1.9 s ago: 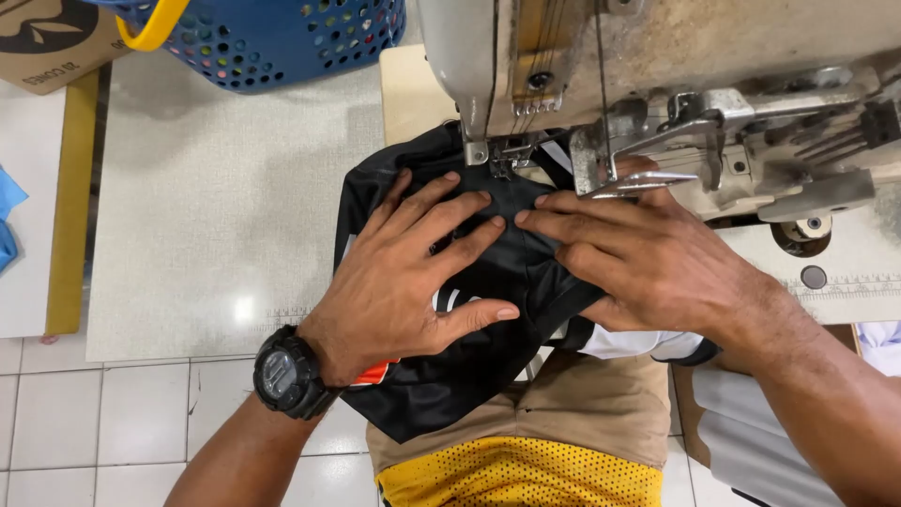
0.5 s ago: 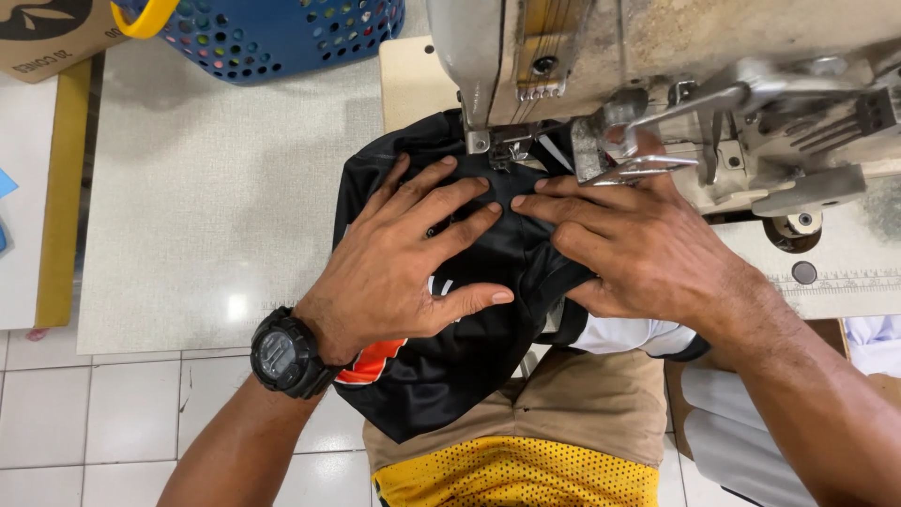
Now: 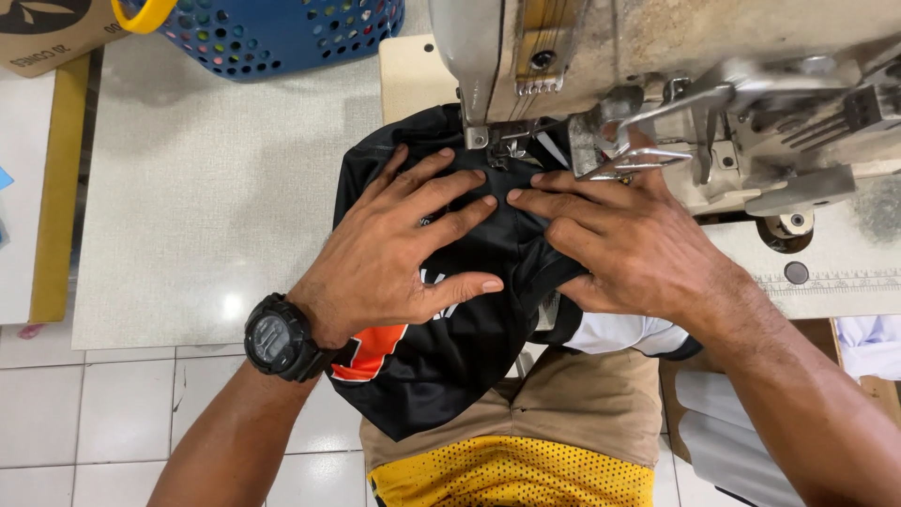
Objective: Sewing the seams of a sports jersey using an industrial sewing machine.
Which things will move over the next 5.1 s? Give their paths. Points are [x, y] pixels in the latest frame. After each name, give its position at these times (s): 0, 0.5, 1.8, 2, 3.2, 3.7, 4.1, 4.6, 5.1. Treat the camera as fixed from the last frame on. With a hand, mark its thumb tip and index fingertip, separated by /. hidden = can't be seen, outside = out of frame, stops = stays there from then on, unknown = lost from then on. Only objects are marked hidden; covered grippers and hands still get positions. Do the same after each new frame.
black sports jersey: [500, 253] [499, 253] [469, 264] [479, 248] [507, 243] [514, 244] [507, 245] stops
left hand: [498, 288]/[492, 203] [492, 286]/[489, 204] [224, 235]/[197, 210] [556, 342]/[493, 282] [464, 243]/[501, 223] [495, 240]/[506, 224] [468, 252]/[489, 240] [471, 266]/[484, 247] [474, 269]/[483, 246]
right hand: [554, 259]/[569, 246] [548, 259]/[567, 246] [551, 265]/[539, 272] [539, 255]/[521, 253] [543, 239]/[536, 243] [565, 250]/[566, 251] [560, 271]/[574, 272] [559, 269]/[574, 271] [554, 275]/[565, 265]

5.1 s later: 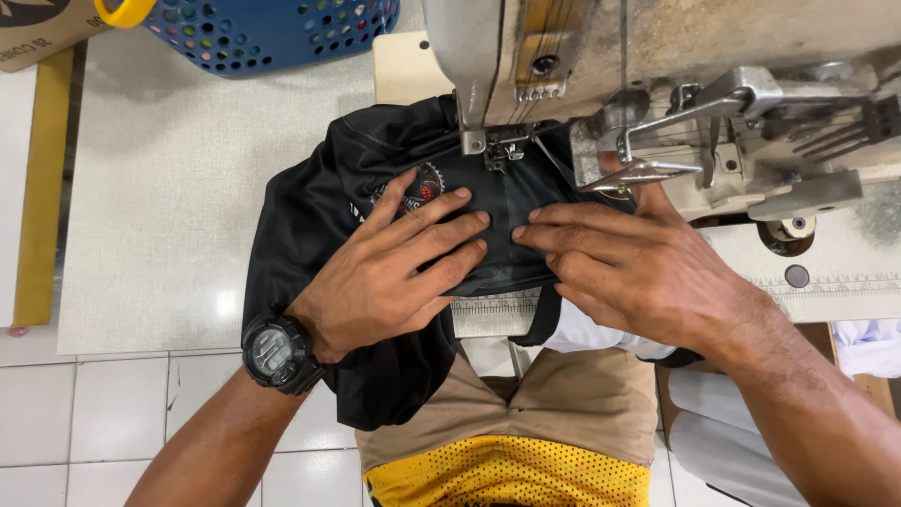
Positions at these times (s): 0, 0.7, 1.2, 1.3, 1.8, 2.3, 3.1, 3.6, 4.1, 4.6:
black sports jersey: [500, 251] [504, 259] [500, 252] [504, 253] [497, 260] [498, 248] [498, 243] [499, 234] [498, 227] [494, 224]
left hand: [469, 274]/[479, 250] [467, 288]/[502, 235] [467, 286]/[504, 232] [465, 286]/[505, 233] [465, 295]/[503, 235] [471, 287]/[489, 239] [466, 289]/[480, 243] [460, 279]/[479, 235] [460, 272]/[478, 229] [452, 257]/[475, 219]
right hand: [552, 280]/[563, 270] [687, 416]/[701, 382] unknown

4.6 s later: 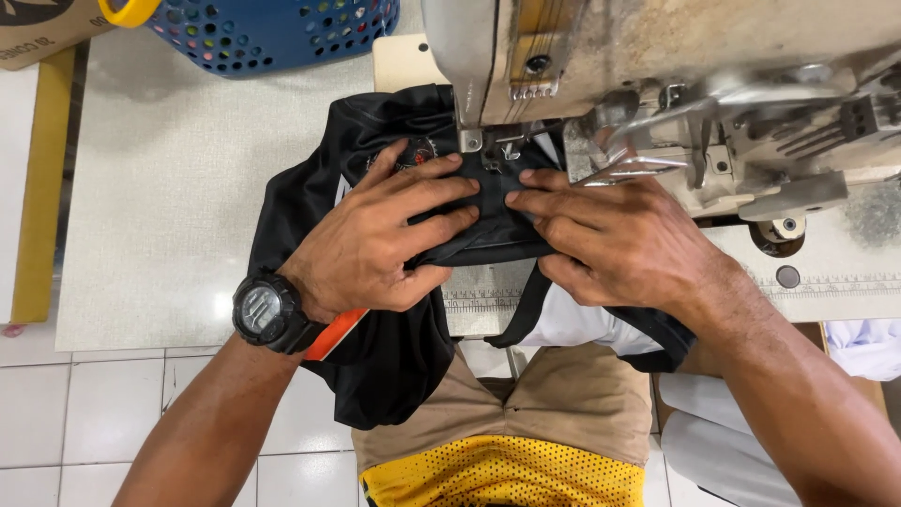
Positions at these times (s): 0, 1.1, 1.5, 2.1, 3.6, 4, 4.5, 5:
black sports jersey: [493, 223] [452, 241] [456, 253] [467, 252] [456, 251] [462, 239] [479, 238] [494, 227]
left hand: [451, 255]/[474, 217] [412, 344]/[376, 330] [414, 330]/[356, 299] [475, 364]/[442, 352] [399, 326]/[426, 275] [436, 252]/[427, 258] [420, 255]/[459, 240] [494, 225]/[489, 212]
right hand: [545, 237]/[568, 242] [558, 363]/[609, 350] [642, 323]/[648, 316] [640, 276]/[686, 266] [493, 226]/[465, 205] [518, 213]/[507, 205] [516, 256]/[521, 257] [540, 246]/[516, 222]

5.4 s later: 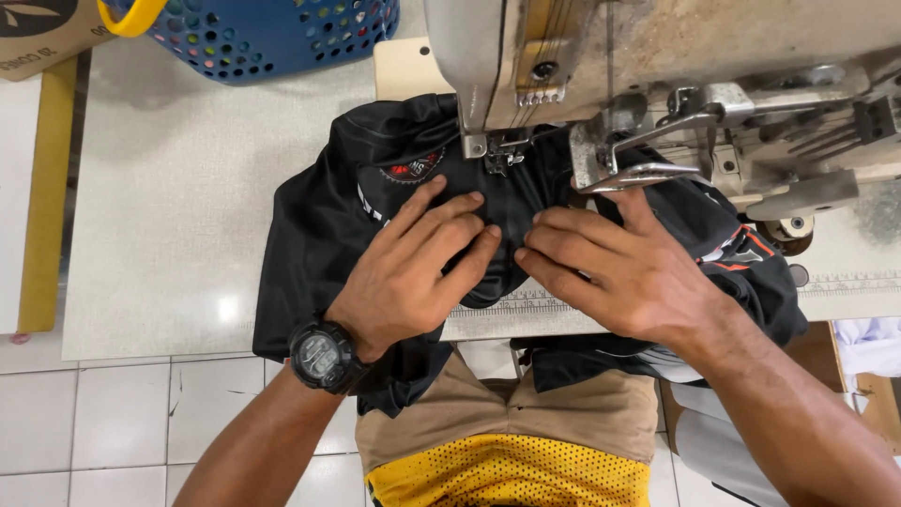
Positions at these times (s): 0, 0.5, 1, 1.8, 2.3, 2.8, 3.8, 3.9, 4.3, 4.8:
black sports jersey: [501, 232] [500, 230] [506, 227] [503, 226] [493, 224] [487, 217] [485, 239] [486, 235] [481, 243] [488, 247]
left hand: [482, 241]/[492, 232] [468, 252]/[491, 235] [468, 246]/[494, 231] [453, 263]/[490, 223] [448, 253]/[486, 206] [455, 241]/[482, 194] [449, 310]/[489, 283] [460, 305]/[495, 293] [466, 393]/[451, 381] [491, 326]/[467, 296]
right hand: [544, 258]/[520, 249] [548, 271]/[529, 262] [547, 261]/[532, 254] [550, 258]/[526, 244] [545, 237]/[520, 227] [533, 216]/[513, 210] [545, 237]/[528, 223] [548, 237]/[524, 218] [537, 238]/[543, 233] [518, 328]/[512, 325]

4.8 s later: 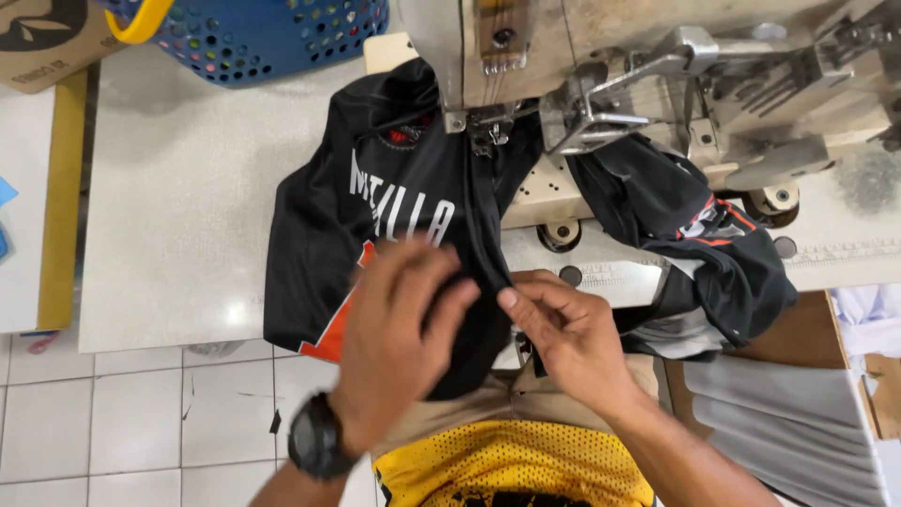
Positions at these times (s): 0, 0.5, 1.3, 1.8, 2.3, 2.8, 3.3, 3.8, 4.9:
black sports jersey: [472, 225] [460, 230] [442, 223] [466, 207] [478, 222] [475, 208] [471, 213] [457, 226] [476, 203]
left hand: [474, 296]/[451, 269] [334, 217]/[362, 175] [284, 206]/[267, 147] [444, 209]/[446, 182] [501, 270]/[474, 217] [497, 239]/[478, 229] [476, 284]/[482, 276] [470, 299]/[474, 270] [460, 214]/[477, 193]
right hand: [504, 303]/[500, 301] [484, 306]/[502, 289] [494, 221]/[499, 221] [496, 240]/[494, 238] [492, 288]/[476, 285] [573, 163]/[592, 144] [639, 153]/[636, 157] [519, 220]/[490, 208] [521, 229]/[494, 210]

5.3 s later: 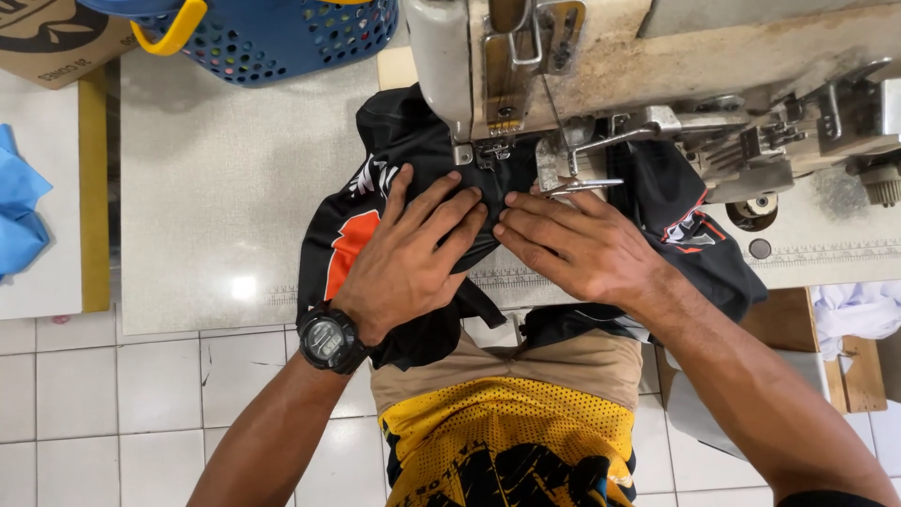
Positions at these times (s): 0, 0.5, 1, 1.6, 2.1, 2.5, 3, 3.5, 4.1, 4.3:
black sports jersey: [487, 223] [489, 219] [485, 220] [480, 221] [477, 217] [472, 224] [460, 236] [454, 227] [439, 241] [446, 235]
left hand: [472, 240]/[487, 209] [475, 243]/[489, 210] [470, 236]/[486, 206] [470, 231]/[482, 197] [465, 223]/[479, 185] [466, 261]/[469, 209] [339, 287]/[333, 283] [334, 254]/[316, 186] [429, 337]/[408, 313] [430, 321]/[413, 293]
right hand: [512, 251]/[497, 237] [511, 248]/[496, 231] [509, 245]/[494, 229] [511, 237]/[492, 223] [515, 223]/[494, 211] [516, 225]/[492, 206] [468, 281]/[476, 276] [481, 304]/[485, 305] [514, 272]/[512, 254] [522, 209]/[504, 191]

